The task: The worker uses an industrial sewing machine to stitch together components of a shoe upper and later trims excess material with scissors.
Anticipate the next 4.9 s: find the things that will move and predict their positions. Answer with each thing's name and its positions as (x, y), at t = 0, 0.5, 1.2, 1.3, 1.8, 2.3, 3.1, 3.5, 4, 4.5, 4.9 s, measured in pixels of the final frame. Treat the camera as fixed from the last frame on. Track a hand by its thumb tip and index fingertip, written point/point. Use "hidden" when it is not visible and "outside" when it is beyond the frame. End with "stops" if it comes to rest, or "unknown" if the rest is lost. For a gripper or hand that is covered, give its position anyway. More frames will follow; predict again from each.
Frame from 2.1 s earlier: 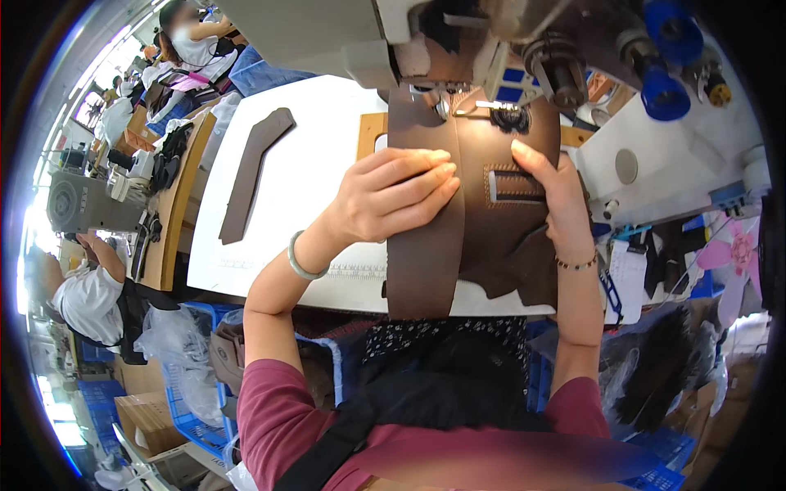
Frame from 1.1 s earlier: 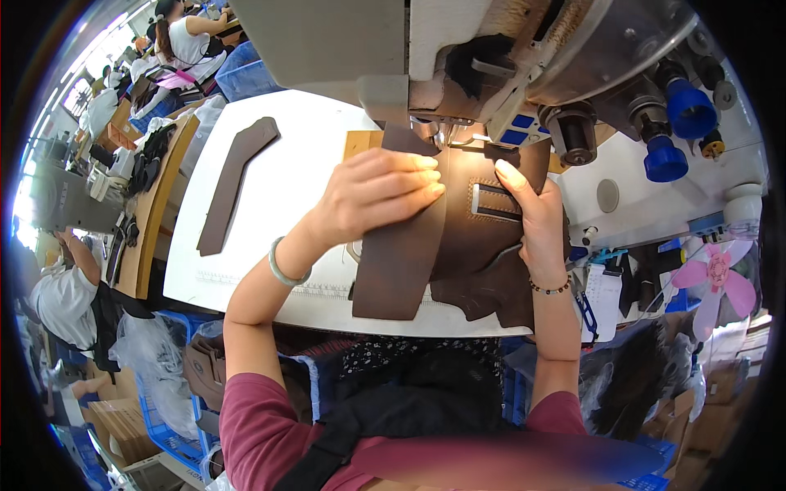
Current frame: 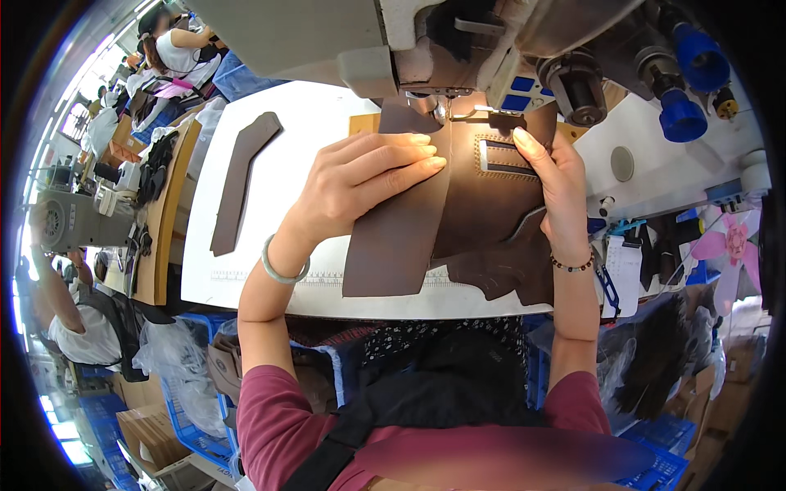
brown leather shoe upper with attached strip: (452, 184) (454, 185) (460, 174) (461, 173) stops
left hand: (404, 187)/(436, 158) (405, 194)/(435, 162) (404, 182)/(433, 149) (404, 183)/(433, 150) (407, 178)/(432, 144) (404, 188)/(433, 158) (408, 179)/(432, 151) (410, 172)/(439, 145) (412, 185)/(440, 176) (421, 189)/(444, 181) (428, 196)/(441, 176)
right hand: (522, 133)/(510, 121) (523, 135)/(510, 123) (523, 118)/(513, 109) (522, 117)/(510, 106) (520, 110)/(511, 104) (508, 144)/(519, 122) (508, 129)/(517, 107) (507, 118)/(515, 99) (537, 148)/(528, 127) (529, 147)/(517, 133) (529, 144)/(521, 134)

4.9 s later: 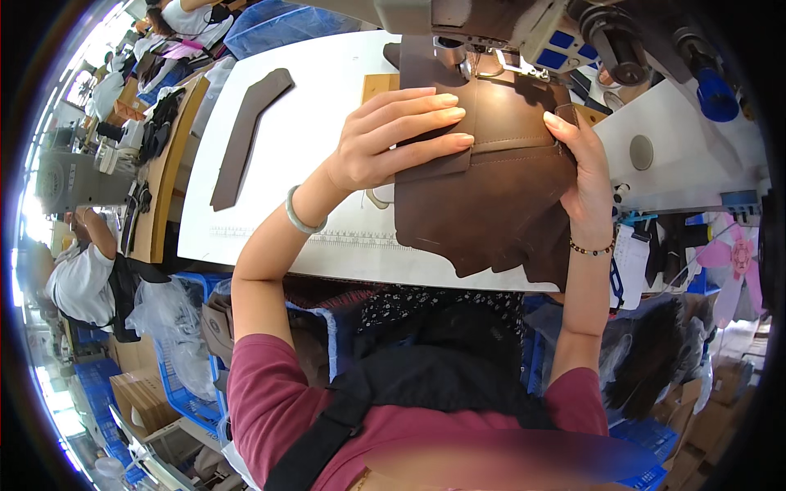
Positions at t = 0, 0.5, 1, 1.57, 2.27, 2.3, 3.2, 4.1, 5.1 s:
left hand: (445, 155)/(461, 135) (440, 151)/(459, 137) (441, 145)/(461, 129) (451, 140)/(461, 114) (448, 137)/(464, 115) (447, 137)/(464, 117) (444, 139)/(458, 122) (451, 139)/(462, 105) (446, 129)/(467, 96)
right hand: (553, 116)/(545, 106) (553, 121)/(547, 102) (555, 109)/(546, 93) (553, 93)/(546, 82) (525, 141)/(517, 116) (525, 141)/(518, 116) (533, 127)/(520, 118) (537, 108)/(523, 113) (547, 67)/(539, 105)

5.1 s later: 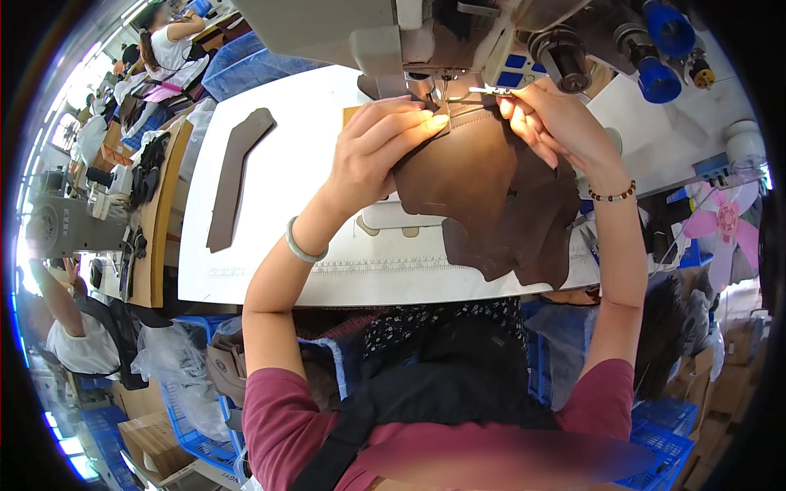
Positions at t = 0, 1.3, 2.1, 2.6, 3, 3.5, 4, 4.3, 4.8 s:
brown leather shoe upper with attached strip: (454, 153) (448, 152) (444, 150) (438, 144) (438, 146) (435, 143) (435, 141) (434, 135) (444, 124)
left hand: (424, 153)/(439, 120) (405, 158)/(429, 136) (416, 152)/(431, 123) (414, 151)/(428, 121) (405, 148)/(427, 120) (405, 150)/(415, 117) (408, 142)/(413, 109) (409, 140)/(414, 110) (413, 148)/(427, 124)
right hand: (510, 81)/(507, 118) (484, 171)/(470, 140) (483, 157)/(467, 126) (472, 176)/(457, 148) (471, 176)/(452, 147) (473, 164)/(455, 133) (473, 163)/(455, 134) (473, 166)/(460, 131) (633, 155)/(640, 125)

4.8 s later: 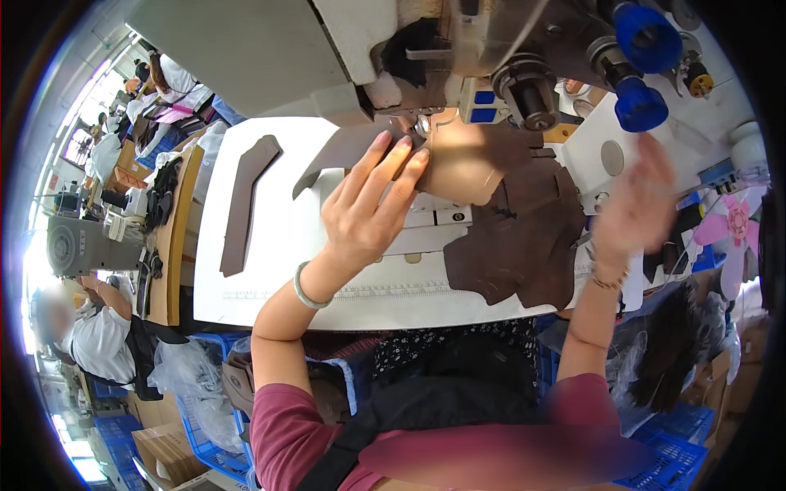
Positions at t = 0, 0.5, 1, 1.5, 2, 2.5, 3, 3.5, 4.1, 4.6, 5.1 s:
left hand: (407, 179)/(418, 155) (406, 177)/(426, 153) (404, 177)/(426, 155) (404, 175)/(423, 155) (406, 177)/(424, 153) (406, 180)/(421, 156) (409, 182)/(422, 155) (403, 185)/(421, 159) (406, 173)/(421, 161) (418, 174)/(420, 157) (420, 169)/(419, 152)

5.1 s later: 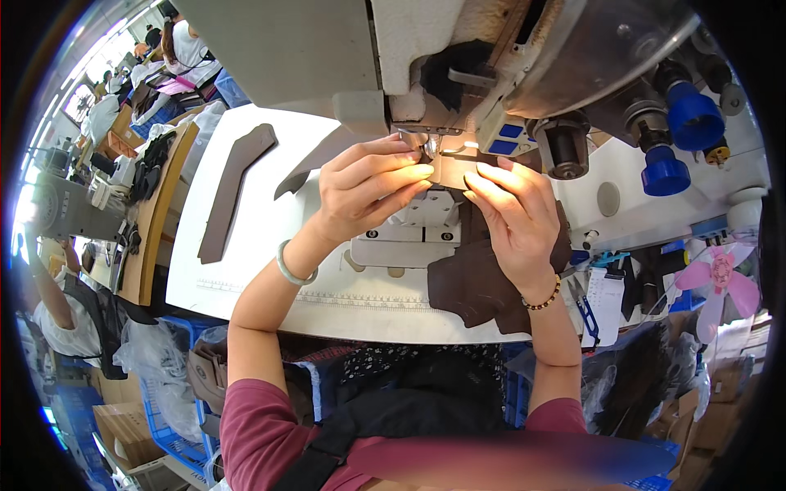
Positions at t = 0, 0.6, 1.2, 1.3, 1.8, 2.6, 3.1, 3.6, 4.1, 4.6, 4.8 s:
brown leather shoe upper with attached strip: (445, 169) (420, 151) (405, 144) (345, 125) (352, 129) (250, 158) (286, 193) (290, 195) (274, 217) (317, 223) (311, 234)
left hand: (420, 185)/(423, 168) (403, 164)/(407, 152) (401, 162)/(408, 150) (401, 163)/(408, 151) (367, 181)/(376, 171) (216, 198)/(226, 172) (239, 240)/(247, 210) (251, 251)/(257, 221) (251, 258)/(250, 233) (278, 272)/(279, 245) (251, 282)/(252, 260)
right hand: (470, 196)/(474, 177) (481, 175)/(485, 166) (482, 171)/(488, 163) (482, 168)/(487, 161) (483, 172)/(487, 158) (387, 270)/(377, 251) (331, 249)/(321, 245) (350, 262)/(344, 259) (379, 268)/(377, 271) (393, 254)/(383, 233) (398, 258)/(388, 237)

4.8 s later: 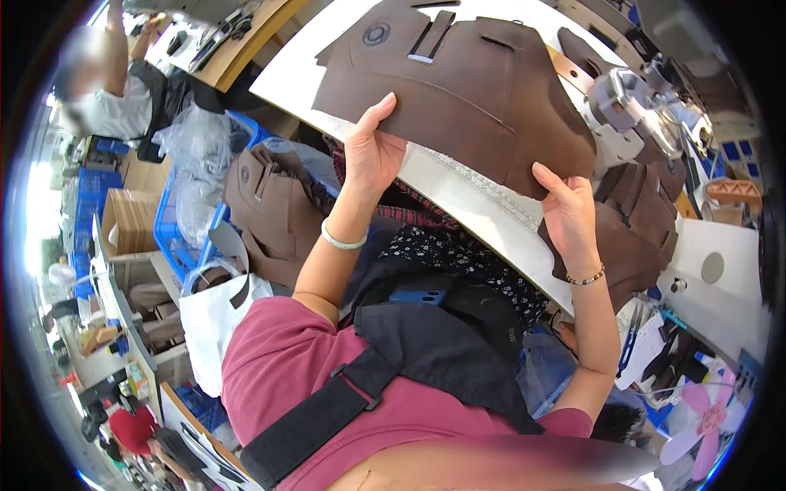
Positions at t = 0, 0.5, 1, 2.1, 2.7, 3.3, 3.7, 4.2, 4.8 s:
brown leather shoe upper with attached strip: (457, 96) (423, 95) (253, 203) (365, 247) stops
angled brown leather strip: (343, 42) (343, 42) (343, 42) (425, 3) (496, 101) (521, 121) (618, 173) (645, 184) (647, 186)
brown leather shoe upper with round badge: (634, 218) (634, 218) (634, 218) (612, 209) (674, 220) (616, 210) (602, 208) (611, 213) (616, 224)
left hand: (379, 96)/(392, 77) (378, 105)/(376, 76) (207, 178)/(219, 168) (389, 16)/outside (487, 71)/(464, 41) (515, 41)/(490, 22) (575, 67)/(570, 50) (588, 68)/(578, 51) (595, 75)/(581, 55)
right hand: (543, 167)/(543, 144) (534, 171)/(529, 151) (533, 173)/(520, 163) (641, 169)/(670, 187) (723, 209)/(718, 218) (660, 183)/(659, 188) (639, 178)/(645, 190) (648, 184)/(651, 194) (656, 184)/(658, 176)

